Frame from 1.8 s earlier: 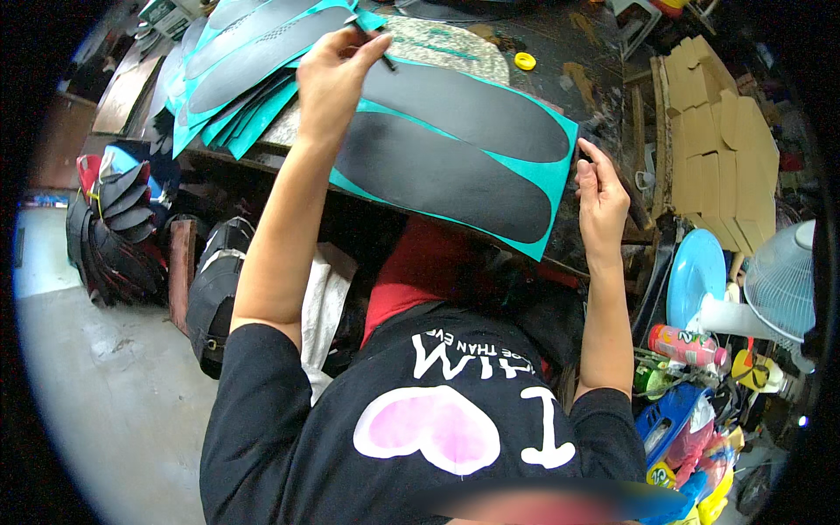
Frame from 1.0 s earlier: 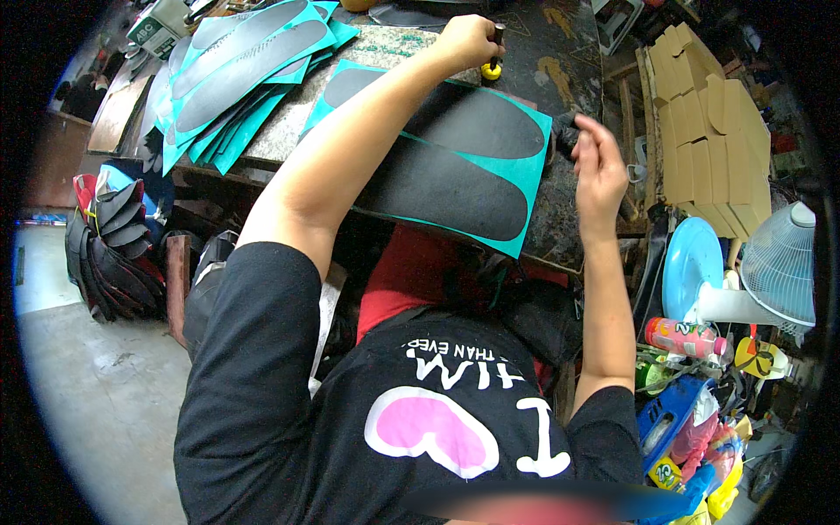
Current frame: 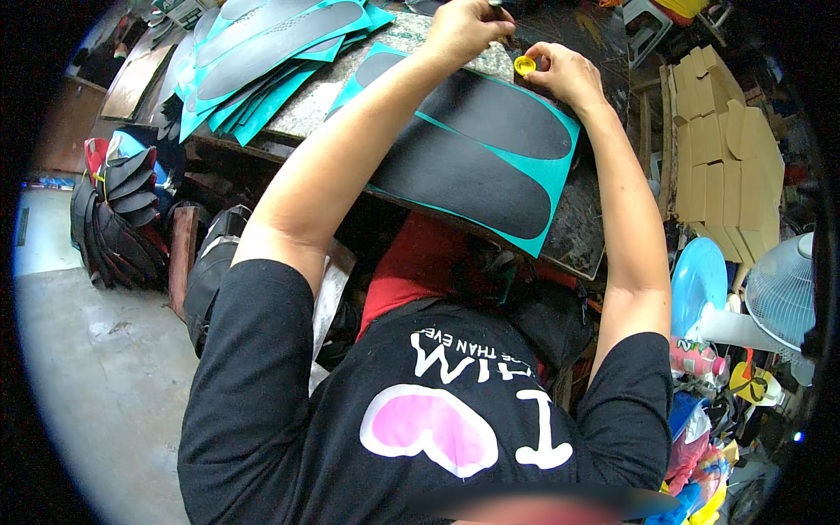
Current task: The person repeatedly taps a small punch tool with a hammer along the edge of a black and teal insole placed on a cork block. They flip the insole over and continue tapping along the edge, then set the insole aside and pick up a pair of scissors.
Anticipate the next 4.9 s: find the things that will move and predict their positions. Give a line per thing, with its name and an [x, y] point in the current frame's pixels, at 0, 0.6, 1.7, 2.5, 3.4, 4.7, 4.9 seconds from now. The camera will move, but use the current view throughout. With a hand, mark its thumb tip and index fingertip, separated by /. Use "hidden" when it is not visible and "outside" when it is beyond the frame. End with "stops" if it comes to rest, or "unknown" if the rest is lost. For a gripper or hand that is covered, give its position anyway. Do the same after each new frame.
metal punch tool: [501, 20] hidden [403, 45] [414, 43] [462, 43] [445, 47] [463, 52]
hammer: hidden hidden [614, 129] [556, 67] [538, 65] [590, 75] [649, 57]
left hand: [506, 27]/[502, 30] outside/[468, 0] [408, 36]/[408, 39] [423, 41]/[421, 42] [456, 49]/[455, 42] [458, 41]/[457, 44] [475, 54]/[468, 50]
right hand: [529, 74]/[531, 56] [528, 75]/[538, 60] [620, 135]/[615, 122] [549, 68]/[562, 52] [534, 77]/[551, 57] [583, 84]/[595, 67] [640, 78]/[648, 45]

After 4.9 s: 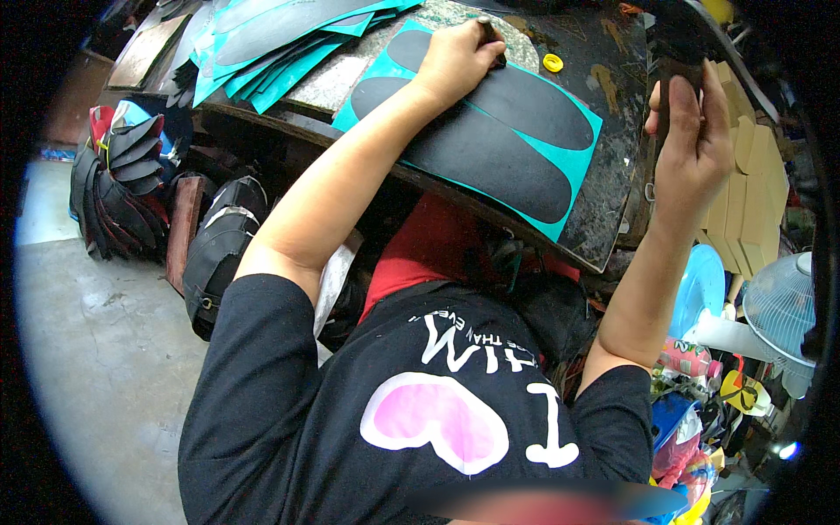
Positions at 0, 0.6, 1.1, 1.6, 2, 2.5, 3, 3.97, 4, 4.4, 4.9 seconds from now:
metal punch tool: [492, 41] [518, 48] [521, 51] [447, 16] [439, 24] [437, 5] [445, 24] [491, 33] [476, 27] [480, 33] [482, 36]
hammer: [677, 68] [676, 76] [611, 124] [609, 131] [610, 128] [608, 125] [621, 75] [575, 62] [579, 66] [664, 58] [657, 60]
left hand: [504, 43]/[497, 39] [526, 57]/[519, 47] [517, 41]/[525, 56] [456, 13]/[456, 15] [448, 20]/[448, 19] [444, 3]/[449, 5] [461, 26]/[454, 21] [483, 33]/[479, 27] [478, 30]/[473, 24] [493, 37]/[480, 30] [493, 36]/[484, 33]
right hand: [668, 86]/[676, 57] [655, 85]/[666, 53] [609, 129]/[620, 116] [608, 140]/[616, 122] [609, 137]/[616, 122] [608, 135]/[612, 120] [622, 94]/[627, 68] [579, 67]/[590, 48] [575, 72]/[587, 56] [651, 72]/[660, 43] [654, 81]/[663, 59]

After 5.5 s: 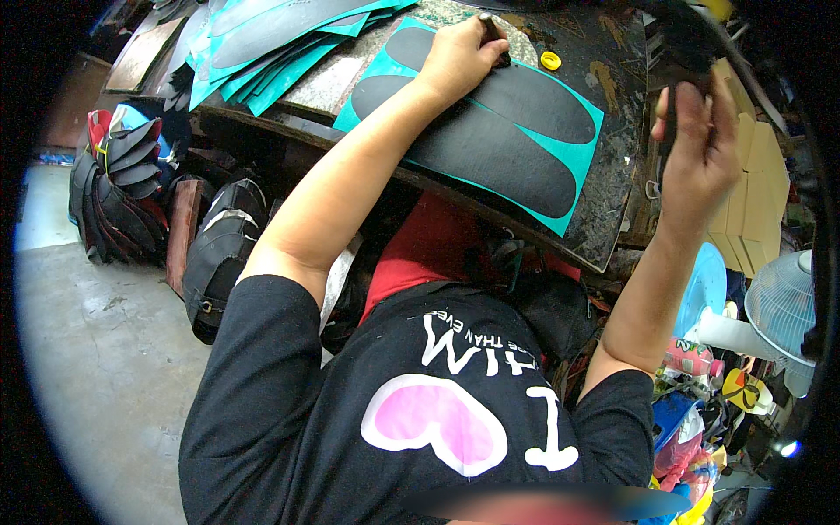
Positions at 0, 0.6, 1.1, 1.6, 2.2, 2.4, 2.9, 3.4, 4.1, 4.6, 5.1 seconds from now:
metal punch tool: [496, 39] [443, 5] [478, 26] [463, 29] [476, 32] [507, 38] [505, 38] [449, 9] [475, 27] [462, 30] [468, 32]
hammer: [686, 72] [620, 98] [651, 35] [663, 39] [686, 51] [575, 60] [681, 64] [620, 95] [645, 34] [659, 40] [608, 62]
left hand: [504, 39]/[496, 37] [450, 3]/[448, 7] [476, 32]/[470, 28] [478, 29]/[470, 26] [489, 33]/[480, 30] [502, 45]/[496, 38] [513, 47]/[503, 35] [450, 13]/[450, 13] [481, 38]/[468, 30] [475, 31]/[465, 27] [476, 29]/[474, 33]
right hand: [679, 91]/[684, 63] [614, 105]/[623, 93] [633, 49]/[638, 20] [660, 61]/[665, 27] [677, 67]/[684, 35] [576, 64]/[590, 43] [663, 76]/[667, 52] [618, 102]/[628, 91] [640, 49]/[640, 15] [654, 56]/[658, 30] [606, 74]/[613, 62]

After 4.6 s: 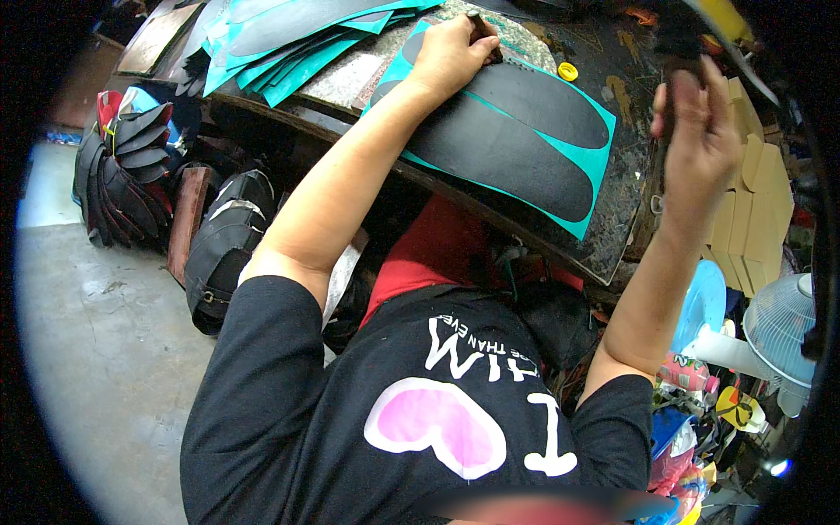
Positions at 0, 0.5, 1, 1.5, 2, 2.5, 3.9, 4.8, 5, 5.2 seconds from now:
metal punch tool: [484, 35] [490, 38] [491, 33] [469, 32] [518, 40] [498, 38] outside [399, 19] [411, 20] [401, 43]
hammer: [680, 63] [627, 79] [616, 100] [627, 108] [585, 70] [702, 79] [647, 172] [645, 185] [644, 188] [643, 192]
teal sheet with two black insoles: [500, 114] [500, 114] [500, 114] [500, 114] [500, 114] [500, 114] [500, 114] [488, 96] [491, 98] [500, 133]
left hand: [496, 38]/[487, 33] [498, 36]/[495, 39] [501, 31]/[500, 35] [481, 31]/[474, 31] [509, 46]/[504, 38] [512, 44]/[501, 37] outside [407, 14]/[403, 16] [416, 16]/[412, 18] [406, 33]/[407, 31]
right hand: [675, 79]/[680, 52] [625, 91]/[631, 79] [611, 108]/[623, 98] [627, 113]/[632, 100] [587, 75]/[601, 56] [687, 85]/[695, 52] [643, 179]/[660, 164] [589, 62]/[598, 46] [598, 138]/[614, 113] [601, 177]/[617, 142]

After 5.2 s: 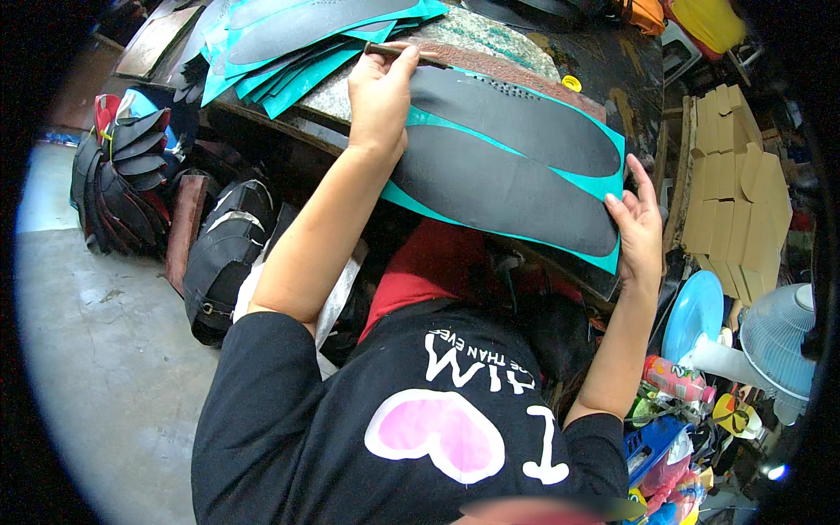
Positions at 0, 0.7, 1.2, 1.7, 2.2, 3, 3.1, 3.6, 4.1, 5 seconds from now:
metal punch tool: [404, 55] [403, 61] [388, 41] [427, 68] [474, 71] [443, 67] [453, 69] [464, 72] [471, 76] [511, 89]
hammer: [646, 181] [646, 181] [646, 181] [661, 187] [555, 97] [596, 119] [626, 113] [622, 129] [622, 137] [602, 151]
teal sheet with two black insoles: [504, 150] [477, 84] [466, 89] stops
left hand: [410, 44]/[411, 43] [411, 56]/[411, 54] [400, 38]/[397, 38] [442, 68]/[437, 68] [475, 81]/[468, 67] [458, 65]/[454, 64] [463, 71]/[456, 68] [474, 74]/[468, 67] [485, 77]/[478, 74] [517, 97]/[510, 83]
right hand: [603, 194]/[620, 157] [565, 112]/[572, 88] [603, 197]/[601, 167] [656, 194]/[659, 183] [551, 104]/[566, 78] [594, 130]/[607, 107] [621, 133]/[634, 105] [620, 144]/[634, 118] [617, 152]/[632, 128] [594, 161]/[608, 139]

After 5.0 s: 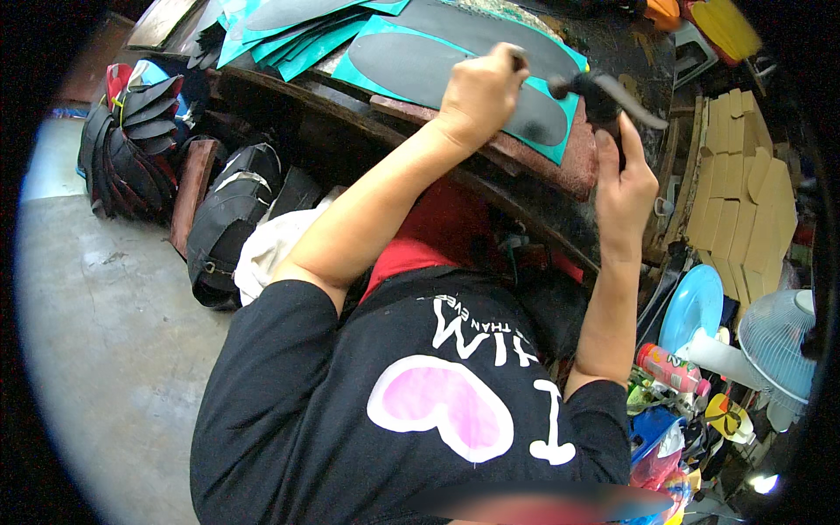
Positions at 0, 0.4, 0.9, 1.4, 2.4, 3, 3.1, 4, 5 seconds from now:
metal punch tool: [520, 63] [511, 67] [459, 40] [468, 39] [458, 40] [473, 43] [479, 44] [480, 47] [455, 40]
hammer: [606, 126] [606, 145] [605, 146] [605, 144] [603, 80] [651, 94] [671, 105] [620, 108] [662, 87]
left hand: [525, 71]/[519, 58] [521, 66]/[523, 68] [472, 44]/[466, 41] [484, 43]/[477, 40] [469, 39]/[463, 35] [483, 48]/[476, 41] [490, 52]/[483, 41] [498, 50]/[492, 48] [469, 43]/[461, 37]
right hand: [598, 135]/[613, 116] [602, 150]/[617, 135] [604, 149]/[619, 135] [603, 149]/[618, 134] [600, 93]/[616, 68] [638, 111]/[651, 94] [653, 113]/[667, 96] [617, 118]/[632, 101] [638, 98]/[651, 73]

